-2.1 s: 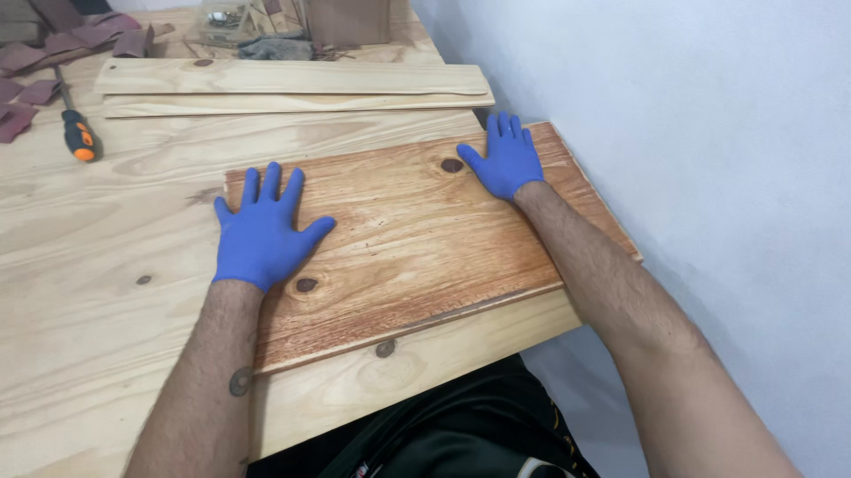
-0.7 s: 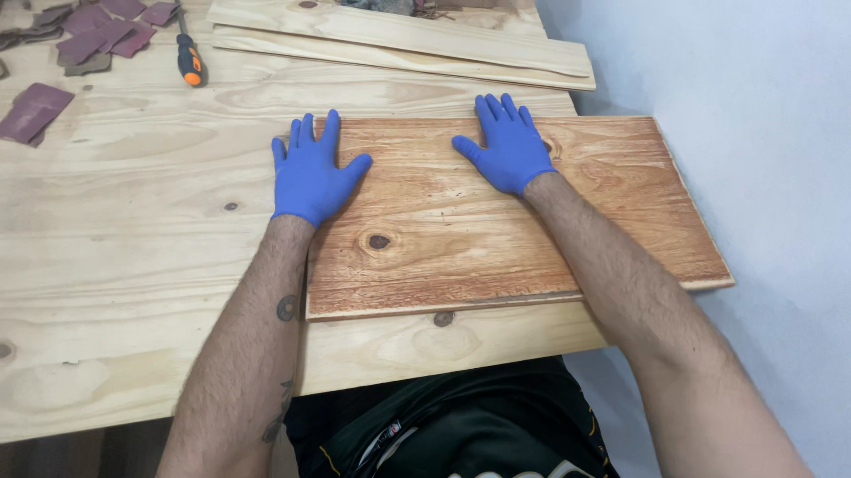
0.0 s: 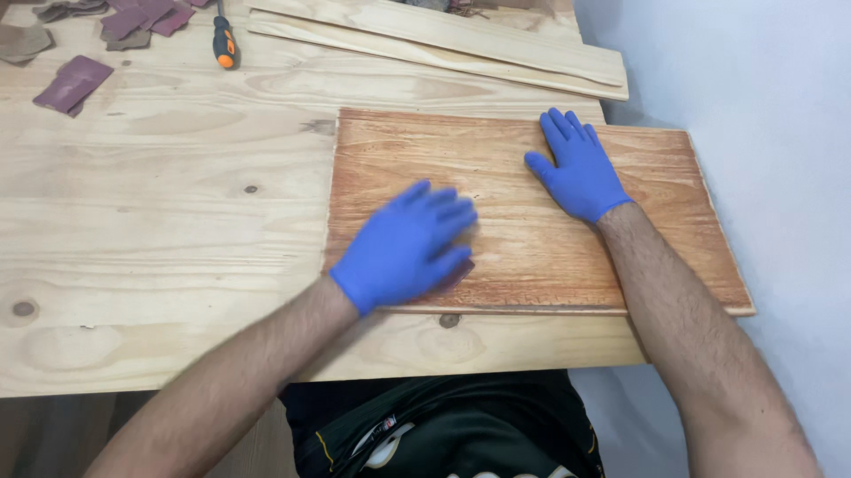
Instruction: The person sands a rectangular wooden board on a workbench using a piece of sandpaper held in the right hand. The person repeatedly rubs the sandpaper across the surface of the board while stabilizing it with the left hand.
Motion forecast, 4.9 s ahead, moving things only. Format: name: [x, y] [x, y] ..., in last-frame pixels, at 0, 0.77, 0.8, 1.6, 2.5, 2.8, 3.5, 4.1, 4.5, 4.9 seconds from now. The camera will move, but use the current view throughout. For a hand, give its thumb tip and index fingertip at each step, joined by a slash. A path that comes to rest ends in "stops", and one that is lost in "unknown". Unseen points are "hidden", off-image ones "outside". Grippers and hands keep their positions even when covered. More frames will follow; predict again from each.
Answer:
small maroon sandpaper piece: [455, 255] [510, 270] [512, 270] [506, 161] [427, 147] [465, 178] [350, 128] [465, 212] [440, 184] [436, 183]
left hand: [477, 255]/[479, 220] [535, 376]/[519, 276] [541, 385]/[529, 286] [530, 223]/[526, 169] [462, 190]/[455, 149] [478, 234]/[481, 192] [404, 178]/[369, 121] [477, 248]/[484, 224] [455, 217]/[463, 204] [368, 131]/[328, 114]
right hand: [527, 155]/[543, 119] [515, 154]/[536, 115] [516, 152]/[537, 114] [564, 128]/[585, 108] [556, 141]/[579, 109] [559, 139]/[581, 108] [558, 139]/[579, 107] [559, 139]/[580, 108] [552, 144]/[577, 111] [417, 246]/[410, 173]

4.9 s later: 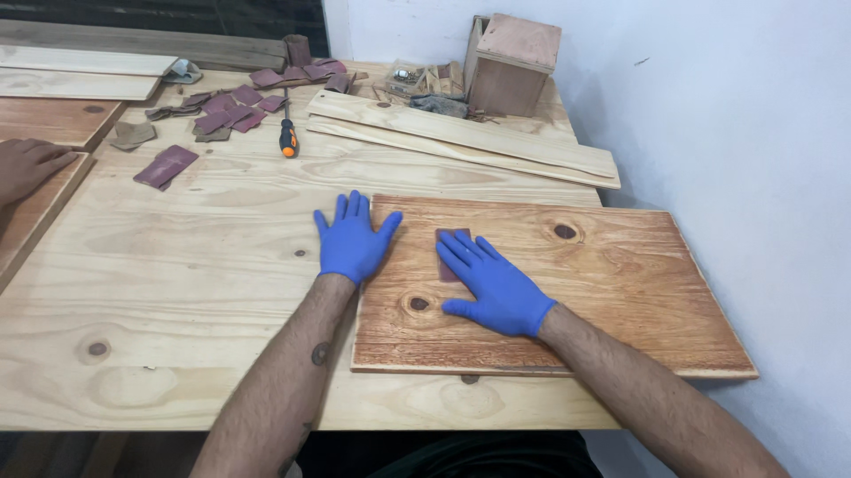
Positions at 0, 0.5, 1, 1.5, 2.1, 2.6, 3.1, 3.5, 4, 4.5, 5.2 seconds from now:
small maroon sandpaper piece: [455, 255] [419, 216] [422, 210] [401, 311] [396, 335] [418, 261] [472, 231] [515, 291] [548, 291] [564, 307] [661, 301]
left hand: [399, 212]/[365, 198] [368, 217]/[372, 196] [371, 224]/[378, 196] [369, 221]/[379, 195] [365, 224]/[380, 195] [370, 219]/[378, 194] [374, 222]/[382, 195] [366, 223]/[380, 198] [415, 226]/[398, 193] stops
right hand: [437, 308]/[432, 246] [376, 258]/[404, 207] [392, 247]/[407, 201] [384, 378]/[379, 297] [387, 426]/[375, 322] [381, 327]/[400, 252] [436, 272]/[461, 221] [489, 339]/[500, 271] [514, 331]/[539, 270] [521, 353]/[550, 293] [609, 313]/[654, 286]

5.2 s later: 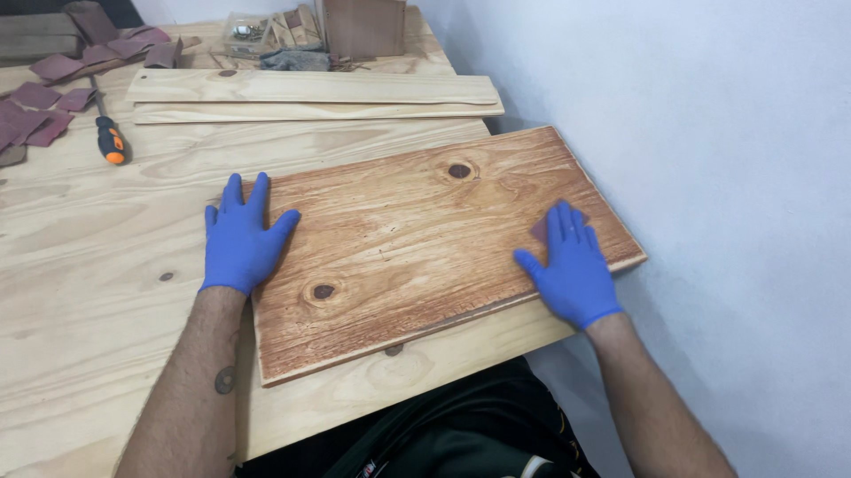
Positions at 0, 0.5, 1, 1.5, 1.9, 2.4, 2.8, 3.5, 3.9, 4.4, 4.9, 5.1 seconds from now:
small maroon sandpaper piece: [558, 224] [610, 242] [556, 180] [570, 226] [553, 176] [558, 237] [566, 197] [450, 257] [450, 179] [420, 196] [403, 306] [435, 225]
right hand: [514, 250]/[550, 210] [555, 256]/[601, 225] [520, 207]/[543, 169] [539, 269]/[560, 216] [527, 208]/[546, 167] [527, 295]/[544, 227] [537, 234]/[557, 186] [443, 329]/[431, 250] [428, 228]/[438, 171] [406, 244]/[400, 194] [405, 417]/[383, 309] [417, 285]/[419, 219]

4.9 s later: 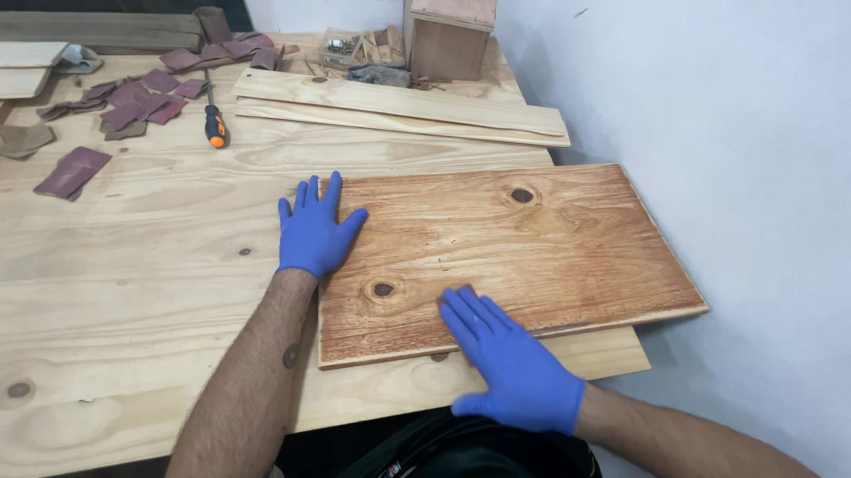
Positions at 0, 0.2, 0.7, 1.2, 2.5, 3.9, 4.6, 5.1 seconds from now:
small maroon sandpaper piece: [459, 309] [496, 239] [400, 323] [388, 229] hidden hidden hidden hidden
left hand: [363, 210]/[336, 175] [367, 207]/[338, 177] [364, 205]/[338, 175] [339, 201]/[329, 171] [315, 218]/[324, 190] [327, 184]/[318, 184] [361, 202]/[317, 178] [362, 204]/[326, 177]
right hand: [446, 415]/[439, 309] [471, 293]/[480, 232] [391, 430]/[372, 321] [359, 297]/[370, 226] [326, 205]/[353, 163] [411, 232]/[435, 183] [423, 249]/[439, 194] [499, 202]/[521, 167]

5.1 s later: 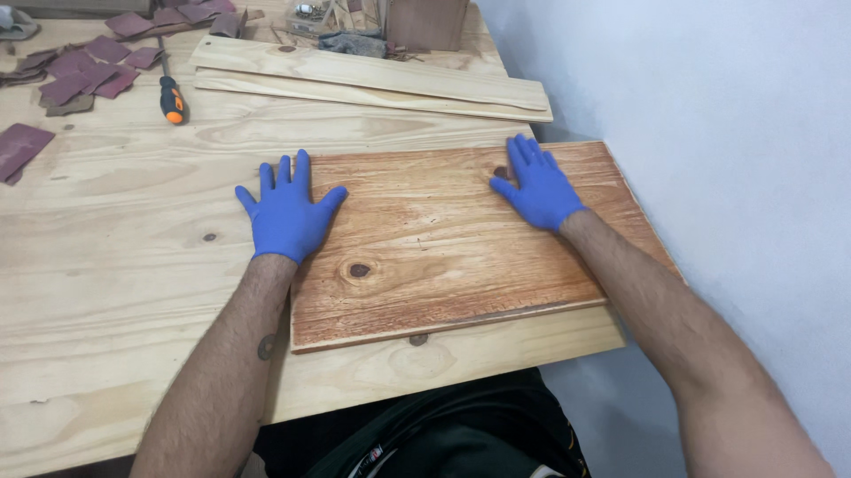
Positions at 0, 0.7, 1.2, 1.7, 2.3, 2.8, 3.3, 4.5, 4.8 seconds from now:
right hand: [486, 179]/[509, 141] [516, 187]/[538, 150] [479, 322]/[480, 247] [500, 252]/[521, 194] [555, 185]/[578, 150] [571, 241]/[591, 203] [573, 246]/[590, 202] [562, 263]/[578, 215] [494, 278]/[514, 216]

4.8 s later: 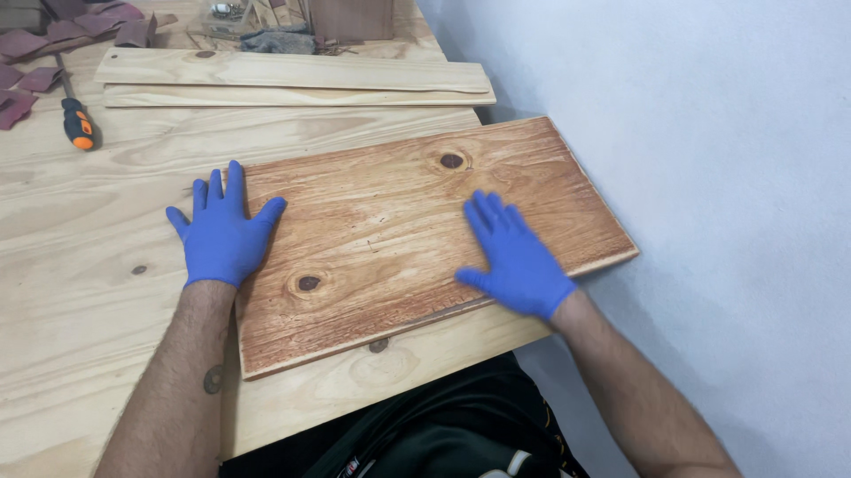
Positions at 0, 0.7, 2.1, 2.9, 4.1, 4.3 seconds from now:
left hand: [279, 194]/[236, 165] [279, 194]/[237, 164] [243, 187]/[218, 166] [208, 214]/[227, 181] [218, 213]/[233, 176] [231, 200]/[225, 180]
right hand: [448, 273]/[462, 207] [424, 356]/[418, 261] [312, 409]/[279, 308] [292, 456]/[232, 366] [280, 239]/[283, 172] [303, 428]/[243, 338]

